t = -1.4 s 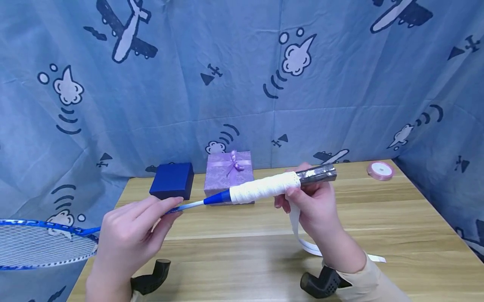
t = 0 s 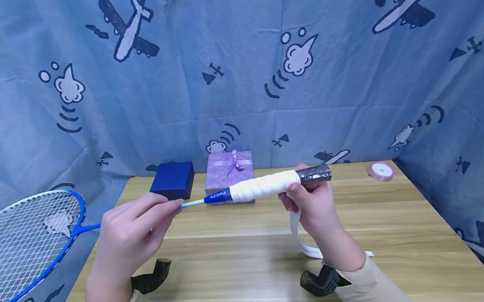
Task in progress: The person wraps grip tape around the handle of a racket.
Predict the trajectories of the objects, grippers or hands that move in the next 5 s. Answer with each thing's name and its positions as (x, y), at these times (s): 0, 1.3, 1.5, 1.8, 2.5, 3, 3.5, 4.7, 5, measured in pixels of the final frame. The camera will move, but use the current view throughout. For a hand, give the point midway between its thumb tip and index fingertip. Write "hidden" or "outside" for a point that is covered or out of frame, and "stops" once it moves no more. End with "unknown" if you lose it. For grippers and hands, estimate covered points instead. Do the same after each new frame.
blue and white badminton racket: (181, 206) (178, 204) (180, 200) (179, 200) (179, 201) (182, 201) (183, 198) stops
white grip tape: (273, 184) (271, 181) (276, 179) (276, 178) (277, 177) (280, 178) stops
left hand: (189, 208) (186, 206) (180, 198) (182, 201) (182, 201) (180, 202) (175, 198) (169, 196) (170, 200)
right hand: (293, 181) (291, 175) (297, 176) (299, 174) (305, 176) (303, 165) (305, 171) (311, 178) (306, 164)

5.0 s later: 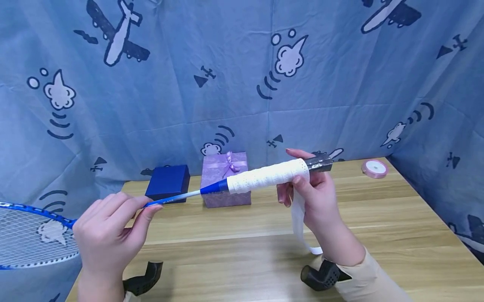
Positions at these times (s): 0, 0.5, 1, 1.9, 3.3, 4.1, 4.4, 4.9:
blue and white badminton racket: (172, 199) (171, 200) (172, 199) (170, 203) (168, 203) (168, 211) stops
left hand: (161, 204) (161, 205) (163, 198) (168, 201) (171, 205) (179, 211) (172, 209) (174, 211)
right hand: (297, 164) (294, 172) (299, 171) (303, 176) (295, 176) (302, 180) (299, 178) (298, 176)

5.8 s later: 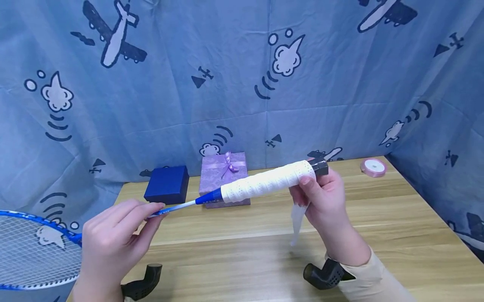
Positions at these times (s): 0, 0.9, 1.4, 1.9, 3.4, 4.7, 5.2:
blue and white badminton racket: (168, 211) (166, 205) (165, 205) (179, 195) (173, 194) stops
white grip tape: (272, 180) (270, 174) (270, 179) (287, 169) (281, 168) stops
left hand: (173, 210) (167, 206) (170, 205) (153, 201) (148, 199) (150, 204) (152, 202)
right hand: (305, 176) (298, 168) (301, 173) (318, 166) (317, 158) (315, 156) (316, 152)

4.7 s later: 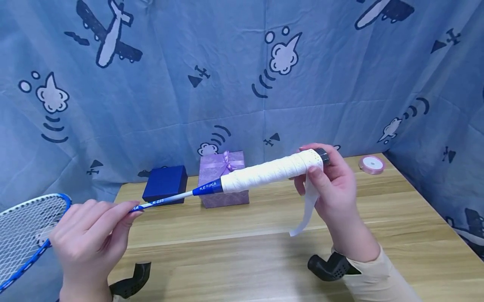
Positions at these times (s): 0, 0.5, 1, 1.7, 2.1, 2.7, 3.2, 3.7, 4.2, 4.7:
white grip tape: (275, 171) (275, 171) (274, 172) (272, 177) stops
left hand: (145, 207) (147, 205) (151, 203) (153, 205) (155, 204) (151, 200) (151, 201) (157, 203) (160, 207) (162, 208)
right hand: (312, 158) (313, 153) (312, 159) (310, 168) (308, 163) (307, 171) (304, 168) (308, 170) (312, 166) (313, 172)

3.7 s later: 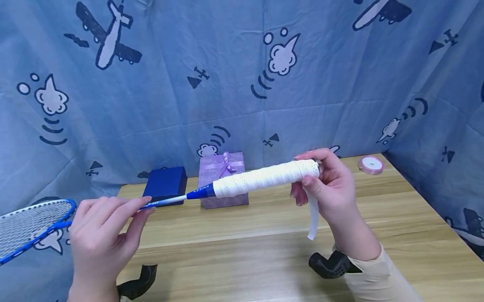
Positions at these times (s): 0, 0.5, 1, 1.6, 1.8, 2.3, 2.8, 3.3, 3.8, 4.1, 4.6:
blue and white badminton racket: (159, 204) (159, 205) (158, 207) (159, 207) (157, 210) (155, 213) (155, 213) (160, 207) (158, 210) (157, 214) (151, 212)
white grip tape: (268, 177) (269, 175) (268, 176) (264, 173) (263, 174) (259, 175) (258, 177) (260, 176) (256, 176) (256, 178) (248, 181)
left hand: (156, 204) (159, 208) (161, 209) (165, 209) (164, 211) (161, 214) (163, 216) (169, 208) (169, 210) (173, 214) (164, 214)
right hand: (307, 170) (310, 167) (312, 172) (309, 174) (307, 174) (306, 175) (302, 161) (304, 161) (299, 162) (299, 163) (293, 168)

